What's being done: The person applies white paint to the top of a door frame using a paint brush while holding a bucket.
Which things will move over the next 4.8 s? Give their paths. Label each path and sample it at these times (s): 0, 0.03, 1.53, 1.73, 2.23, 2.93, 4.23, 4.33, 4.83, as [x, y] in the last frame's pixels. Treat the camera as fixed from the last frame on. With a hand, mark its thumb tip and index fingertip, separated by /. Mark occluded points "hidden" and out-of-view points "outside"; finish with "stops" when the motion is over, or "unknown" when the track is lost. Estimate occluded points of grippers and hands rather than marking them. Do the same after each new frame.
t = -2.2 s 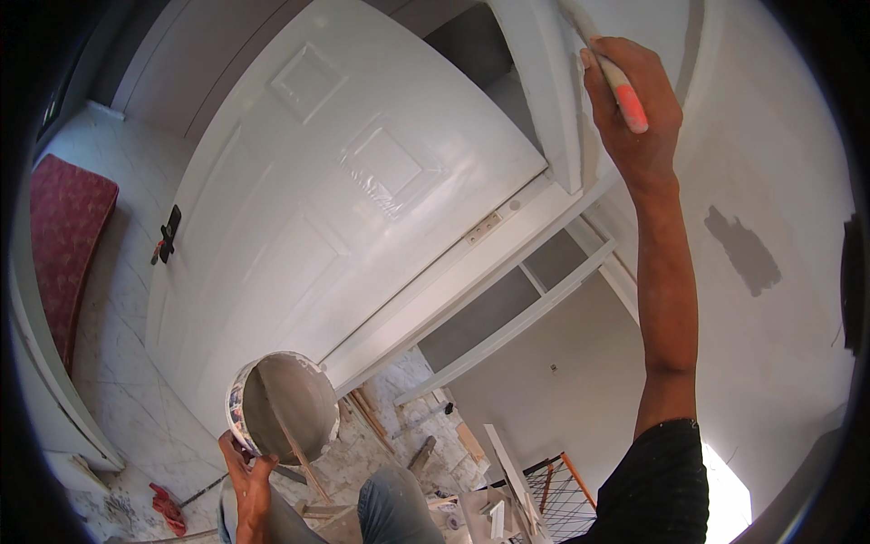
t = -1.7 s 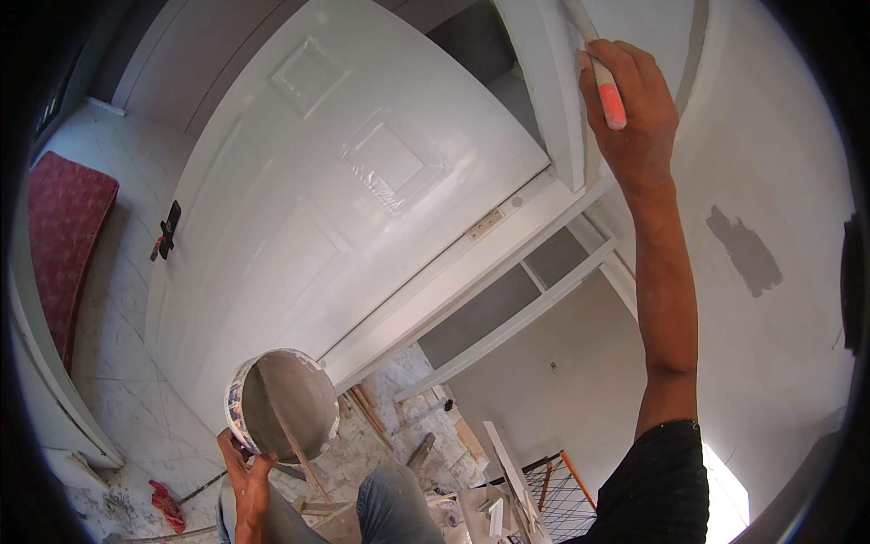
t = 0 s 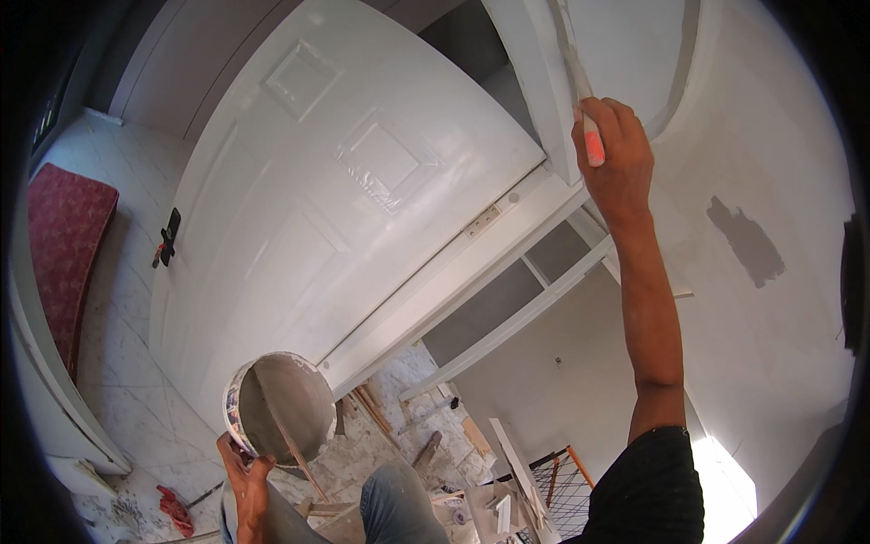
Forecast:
paint brush with red-tipped handle: [580, 88] [581, 91] outside outside outside outside [598, 94] [614, 106] [629, 85]
right hand: [577, 128]/[583, 101] [577, 130]/[583, 103] outside outside [567, 19]/outside outside [598, 116]/[603, 99] [612, 116]/[618, 103] [625, 83]/[631, 76]

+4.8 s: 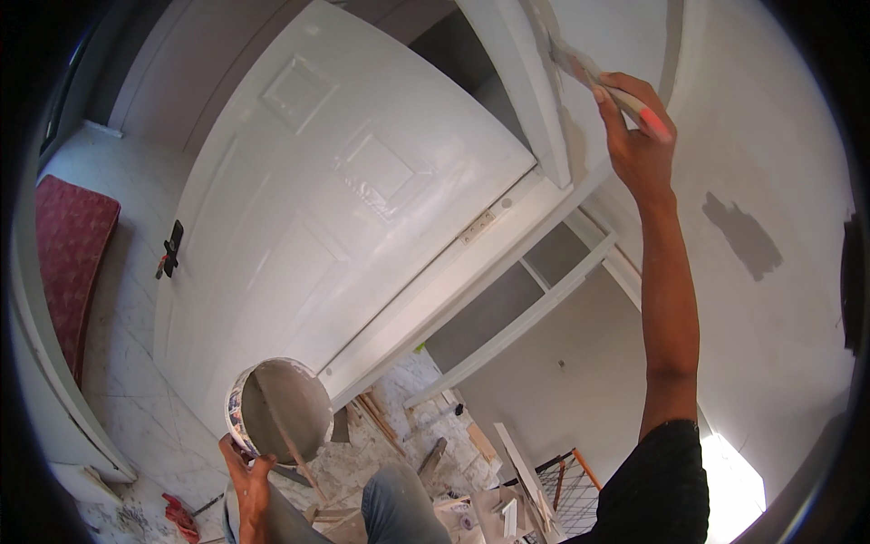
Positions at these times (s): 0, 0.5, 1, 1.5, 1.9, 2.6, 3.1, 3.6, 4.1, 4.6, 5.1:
paint brush with red-tipped handle: [605, 86] [622, 74] [619, 105] [615, 113] [612, 132] [608, 149] [588, 123] [585, 131] [588, 123] [584, 140] [583, 159]
right hand: [600, 84]/[606, 76] [613, 72]/[618, 59] [608, 109]/[615, 97] [595, 113]/[603, 101] [602, 137]/[608, 127] [600, 153]/[609, 144] [576, 123]/[583, 113] [580, 140]/[586, 129] [578, 127]/[585, 114] [578, 150]/[584, 137] [583, 172]/[587, 157]

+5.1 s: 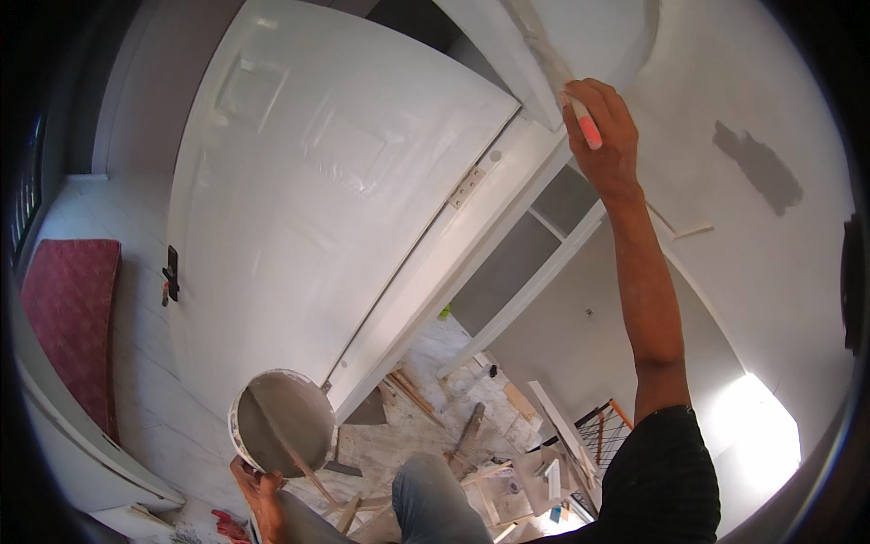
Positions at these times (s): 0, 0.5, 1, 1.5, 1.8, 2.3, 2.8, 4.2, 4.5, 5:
paint brush with red-tipped handle: [564, 88] [561, 80] [573, 89] [553, 203] [441, 266] [328, 379] [307, 393] [231, 416] [240, 415] [270, 389]
small paint bucket with stir stick: [283, 423] [273, 421] [268, 416] [255, 423] [256, 442] [259, 459] [275, 471] [177, 464] [183, 447] [191, 423]
left hand: [271, 472]/[249, 451] [265, 470]/[244, 452] [260, 463]/[241, 450] [249, 473]/[234, 462] [257, 498]/[242, 486] [282, 526]/[250, 516] [315, 530]/[263, 533] [170, 521]/[156, 503] [156, 493]/[152, 468] [146, 463]/[153, 445]
right hand: [567, 104]/[568, 84] [561, 98]/[567, 80] [570, 102]/[576, 83] [555, 211]/[560, 200] [456, 268]/[450, 260] [333, 375]/[321, 372] [308, 399]/[297, 396] [244, 390]/[240, 396] [258, 389]/[252, 401] [303, 377]/[287, 373]

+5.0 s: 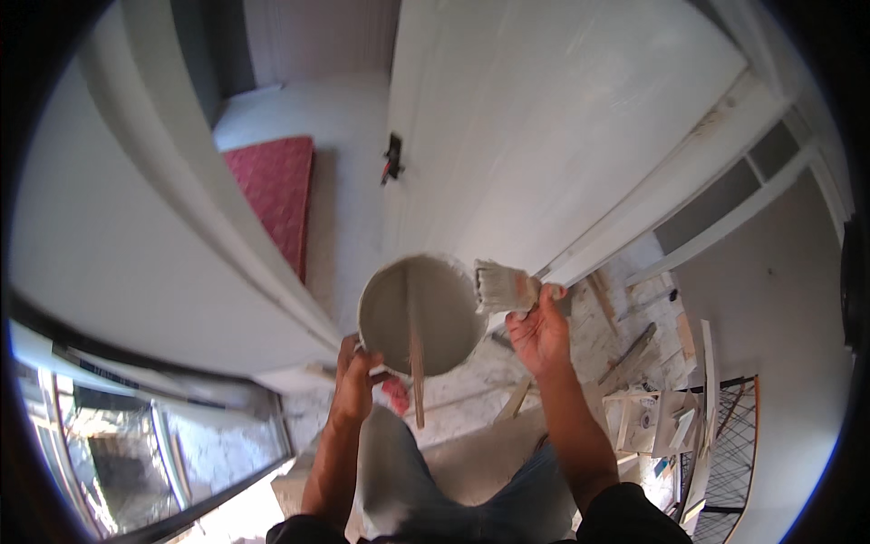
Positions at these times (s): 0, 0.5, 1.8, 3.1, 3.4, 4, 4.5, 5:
paint brush with red-tipped handle: [518, 291] [722, 207] hidden hidden hidden hidden hidden hidden
small paint bucket with stir stick: [423, 316] [427, 298] [413, 310] [406, 313] stops
left hand: [369, 356]/[373, 334] [378, 324]/[380, 316] [383, 348]/[377, 330] stops
right hand: [552, 284]/[536, 278] [740, 261]/[737, 221] unknown

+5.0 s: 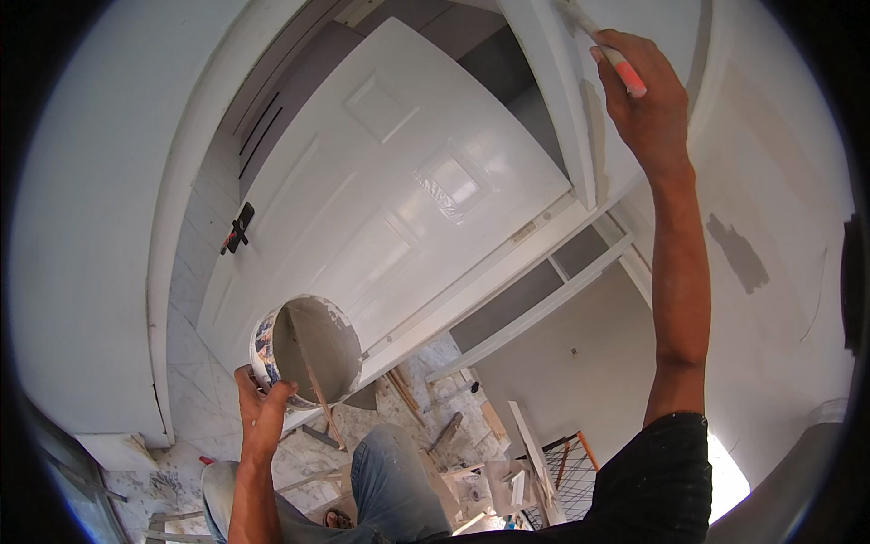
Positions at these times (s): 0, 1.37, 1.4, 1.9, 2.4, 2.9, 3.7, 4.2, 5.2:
paint brush with red-tipped handle: [602, 42] [602, 70] [602, 70] [602, 86] [614, 113] [619, 50] [600, 40] [606, 37] [666, 70]
right hand: [598, 54]/[595, 33] [607, 99]/[605, 72] [608, 98]/[606, 73] [608, 117]/[604, 85] [608, 123]/[612, 102] [598, 47]/[604, 29] [595, 45]/[593, 25] [596, 42]/[593, 20] [662, 66]/[675, 63]

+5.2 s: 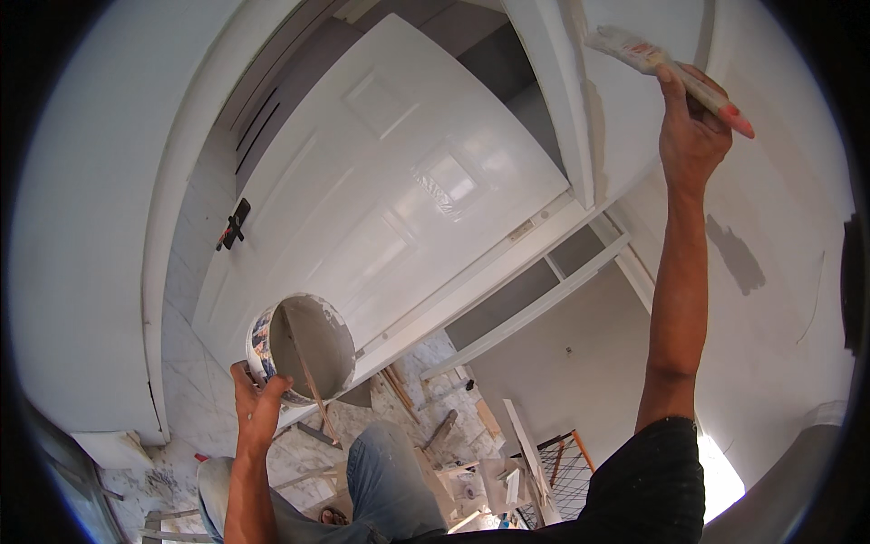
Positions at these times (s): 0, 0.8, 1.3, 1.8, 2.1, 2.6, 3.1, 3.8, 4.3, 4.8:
paint brush with red-tipped handle: [666, 72] [658, 29] [630, 34] [628, 38] [617, 34] [608, 31] [602, 37] [600, 50] [601, 60] [600, 70]
right hand: [662, 68]/[675, 66] [641, 24]/[658, 24] [611, 27]/[628, 23] [600, 33]/[614, 23] [592, 26]/[605, 17] [579, 21]/[595, 15] [580, 30]/[595, 25] [587, 49]/[599, 43] [582, 60]/[598, 54] [587, 72]/[601, 67]

